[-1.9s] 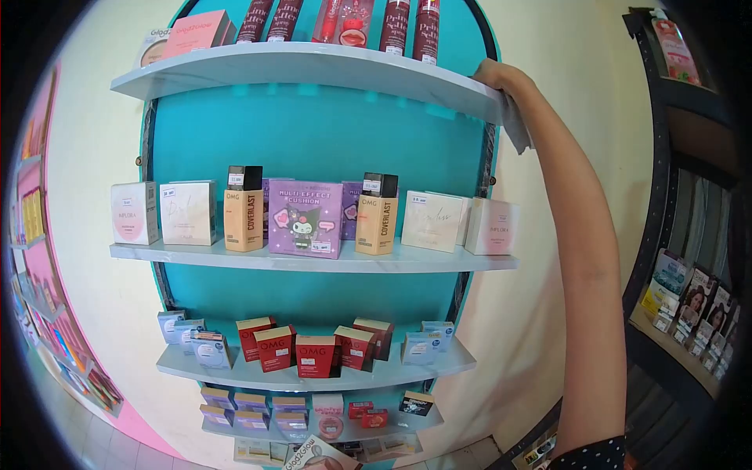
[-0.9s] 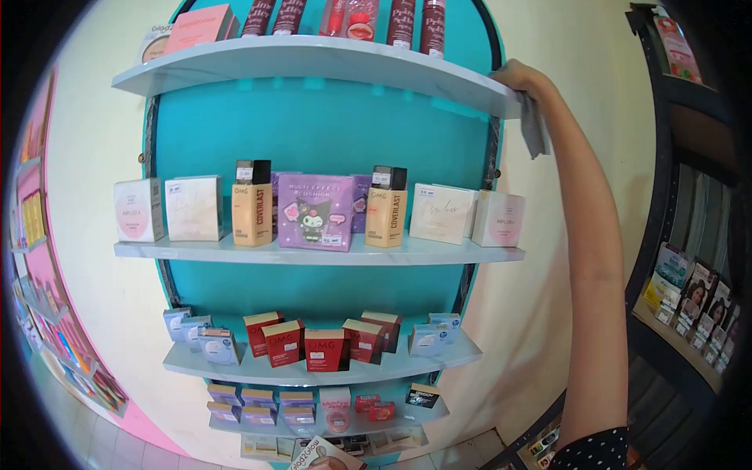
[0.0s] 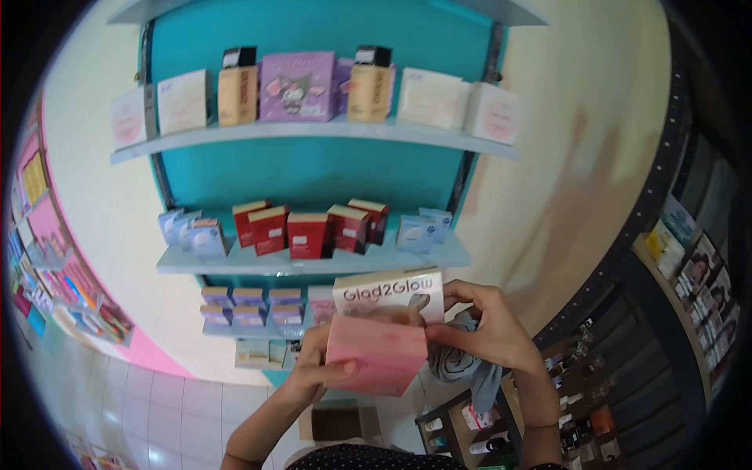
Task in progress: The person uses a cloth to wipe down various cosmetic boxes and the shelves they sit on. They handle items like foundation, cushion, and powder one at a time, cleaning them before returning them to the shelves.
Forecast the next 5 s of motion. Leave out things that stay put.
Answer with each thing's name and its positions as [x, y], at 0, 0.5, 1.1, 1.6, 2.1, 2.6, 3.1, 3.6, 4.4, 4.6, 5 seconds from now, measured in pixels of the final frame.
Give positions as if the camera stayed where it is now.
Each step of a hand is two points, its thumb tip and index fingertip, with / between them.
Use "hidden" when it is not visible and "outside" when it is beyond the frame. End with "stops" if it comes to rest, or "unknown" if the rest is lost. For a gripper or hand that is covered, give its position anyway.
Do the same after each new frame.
gray cleaning cloth: [462, 358] [599, 68] [566, 41] [560, 44] [568, 49] [551, 129] [478, 303] [573, 25] [549, 19] [559, 18] [350, 210]
white Glad2Glow powder box: [390, 300] outside outside outside stops
pink cosmetic box: [376, 355] [318, 365] [277, 362] [276, 362] [272, 369] [310, 301] [393, 258] outside outside stops
left hand: [353, 368]/[370, 327] [294, 370]/[302, 333] [257, 385]/[265, 363] [263, 384]/[267, 365] [260, 387]/[261, 367] [284, 305]/[295, 268] [360, 303]/[355, 240] [305, 362]/[306, 330] [287, 374]/[286, 352] [294, 377]/[289, 355] [364, 235]/[351, 174]
right hand: [432, 333]/[430, 303] [595, 11]/[596, 16] [539, 3]/[543, 6] [536, 8]/[538, 10] [558, 11]/[551, 10] [514, 70]/[508, 58] [432, 282]/[422, 239] outside outside outside [351, 197]/[346, 138]

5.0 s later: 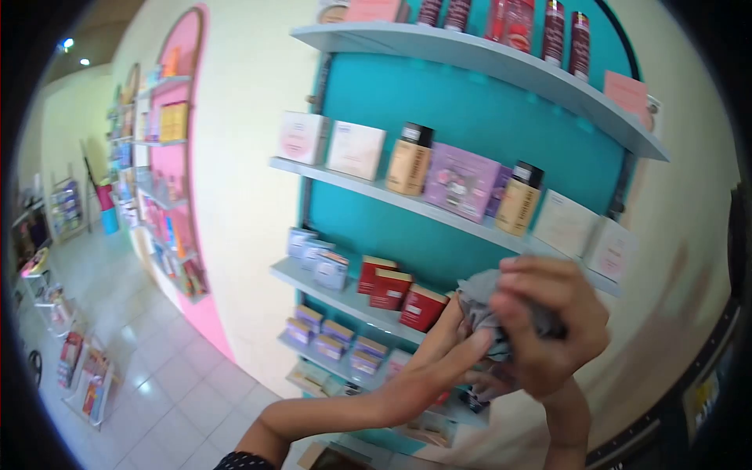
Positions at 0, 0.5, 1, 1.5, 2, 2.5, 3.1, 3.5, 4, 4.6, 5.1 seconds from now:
gray cleaning cloth: [493, 315] [636, 185] [594, 119] [409, 65] [315, 143] [377, 424] [366, 419] [305, 357] [305, 364] [322, 368] [297, 362]
white box with pink circle: [302, 137] [302, 137] [302, 137] [302, 137] [302, 137] [305, 139] [241, 140] [287, 342] [303, 355] [308, 364] [284, 334]
left hand: [498, 336]/[495, 284] [402, 351]/[441, 230] [250, 311]/[256, 281] [229, 314]/[239, 297] [226, 257]/[226, 226] [302, 127]/[308, 131] [224, 125]/[240, 123] [276, 331]/[283, 324] [295, 368]/[289, 340] [300, 380]/[297, 349] [267, 328]/[275, 318]
right hand: [500, 308]/[513, 270] [655, 183]/[652, 171] [620, 106]/[605, 87] [421, 36]/[411, 33] [318, 82]/[294, 78] [391, 432]/[416, 406] [379, 416]/[399, 403] [292, 364]/[309, 346] [289, 371]/[298, 355] [313, 366]/[323, 354] [294, 365]/[296, 348]

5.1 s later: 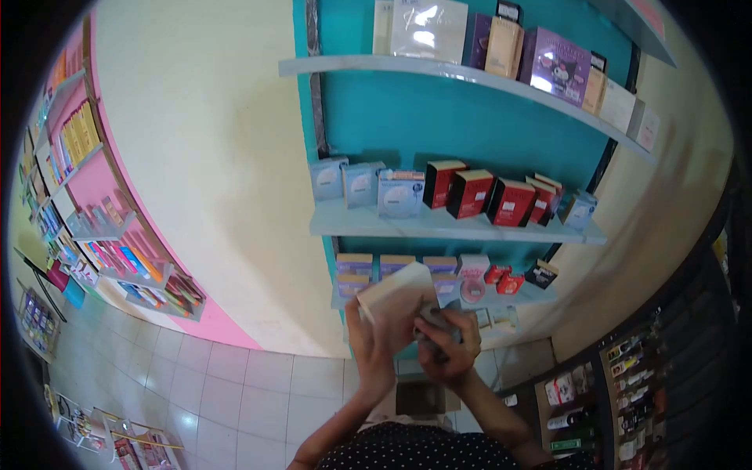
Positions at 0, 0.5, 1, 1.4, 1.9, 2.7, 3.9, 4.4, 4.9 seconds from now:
gray cleaning cloth: [439, 329] [499, 237] [375, 92] [365, 96] [349, 99] [358, 92] [533, 366] [530, 361] [526, 361]
white box with pink circle: [398, 305] [384, 346] [358, 358] [359, 348] [352, 340] [342, 337] [305, 17] [316, 25] [316, 25]
left hand: [381, 313]/[365, 291] [366, 337]/[375, 326] [339, 355]/[341, 342] [335, 348]/[346, 337] [334, 347]/[338, 332] [322, 344]/[331, 328] [299, 15]/[288, 10] [308, 22]/[300, 16] [284, 24]/[266, 26]
right hand: [433, 335]/[431, 315] [539, 226]/[498, 152] [322, 42]/[329, 42] [315, 45]/[324, 46] [310, 45]/[322, 40] [309, 48]/[306, 52] [564, 365]/[539, 350] [577, 345]/[557, 340] [547, 361]/[533, 348]

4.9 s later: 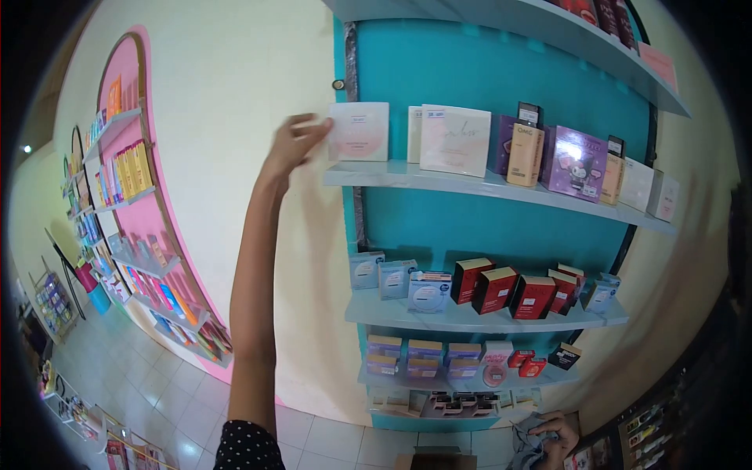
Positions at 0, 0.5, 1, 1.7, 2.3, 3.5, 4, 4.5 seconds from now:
gray cleaning cloth: [529, 443] [525, 446] [528, 430] [473, 404] [429, 419] [444, 459] [469, 458] [489, 453]
cream box with script lettering: [455, 141] [456, 140] [443, 347] [436, 414] [416, 415] [455, 391] [503, 403] [521, 398]
cream box with script lettering: [415, 134] [415, 134] [415, 134] [415, 134] [415, 134] [415, 134] [435, 136] [430, 297]
left hand: [329, 125]/[313, 120] [449, 136]/[438, 102] [416, 342]/[406, 302] [402, 382]/[466, 376] [388, 393]/[448, 381] [478, 410]/[445, 359] [419, 138]/[415, 110] [379, 259]/[417, 247]
right hand: [547, 443]/[538, 431] [540, 439]/[527, 430] [545, 407]/[535, 393] [454, 423]/[453, 406] [424, 436]/[421, 423] [441, 436]/[456, 418] [501, 433]/[501, 414] [522, 428]/[517, 412]

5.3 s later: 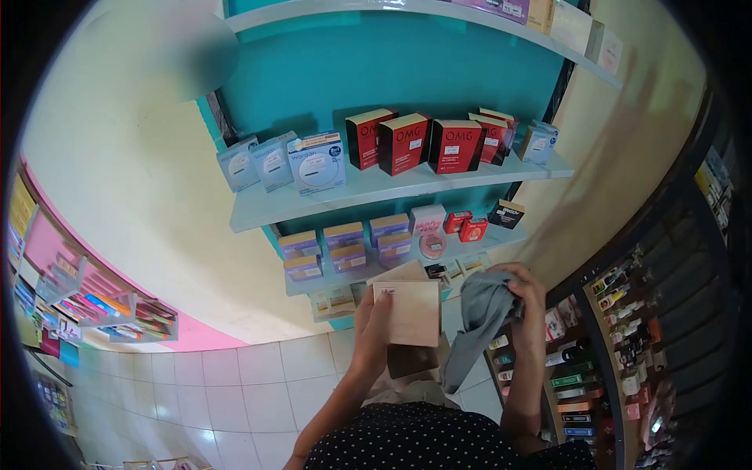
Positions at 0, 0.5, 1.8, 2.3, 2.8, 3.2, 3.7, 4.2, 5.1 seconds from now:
gray cleaning cloth: [482, 315] [429, 312] [456, 306] [454, 341] [471, 348] [484, 344] [469, 322] [472, 328] [452, 356]
cream box with script lettering: [399, 273] [386, 283] [405, 311] [394, 285] [405, 292] [416, 286] [421, 298] [418, 301] [427, 290]
cream box with script lettering: [407, 313] [404, 303] [430, 330] [419, 319] [436, 309] [432, 324] [441, 335] [441, 334] [434, 319]
left hand: [382, 293]/[391, 281] [401, 312]/[392, 294] [435, 342]/[415, 316] [404, 313]/[395, 300] [447, 348]/[413, 294] [447, 355]/[415, 296] [459, 373]/[430, 309] [460, 372]/[433, 307] [424, 322]/[417, 300]
right hand: [501, 282]/[485, 275] [420, 324]/[426, 295] [455, 322]/[451, 301] [437, 345]/[439, 321] [452, 341]/[468, 330] [504, 307]/[495, 307] [456, 324]/[460, 303] [459, 333]/[461, 313] [459, 332]/[464, 314]

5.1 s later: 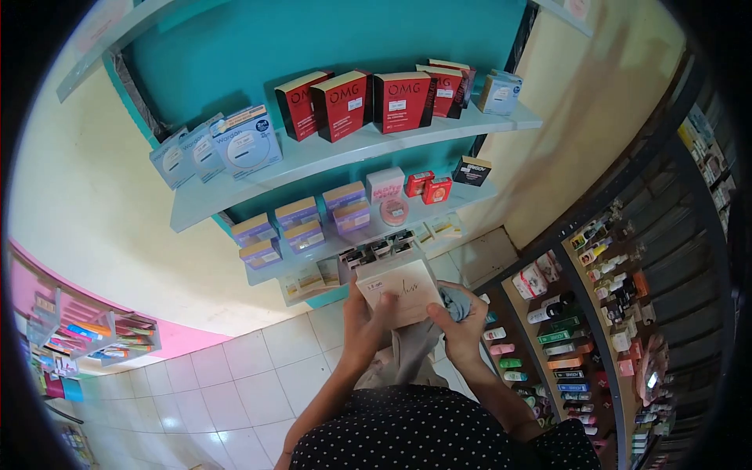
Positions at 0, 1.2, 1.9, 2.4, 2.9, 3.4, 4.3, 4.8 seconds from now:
gray cleaning cloth: [423, 335] outside [240, 0] outside [312, 366] [176, 36] [262, 12] [261, 11]
cream box with script lettering: [388, 263] [261, 298] [261, 315] [274, 313] [247, 305] [211, 325] [208, 339] [206, 322]
cream box with script lettering: [401, 294] [294, 313] [294, 331] [305, 328] [268, 343] hidden outside outside
left hand: [389, 300]/[378, 276] [282, 323]/[265, 308] [288, 339]/[272, 328] [299, 340]/[279, 321] [274, 341]/[248, 329] [194, 373]/[229, 324] [200, 370]/[226, 333] [226, 335]/[205, 320]

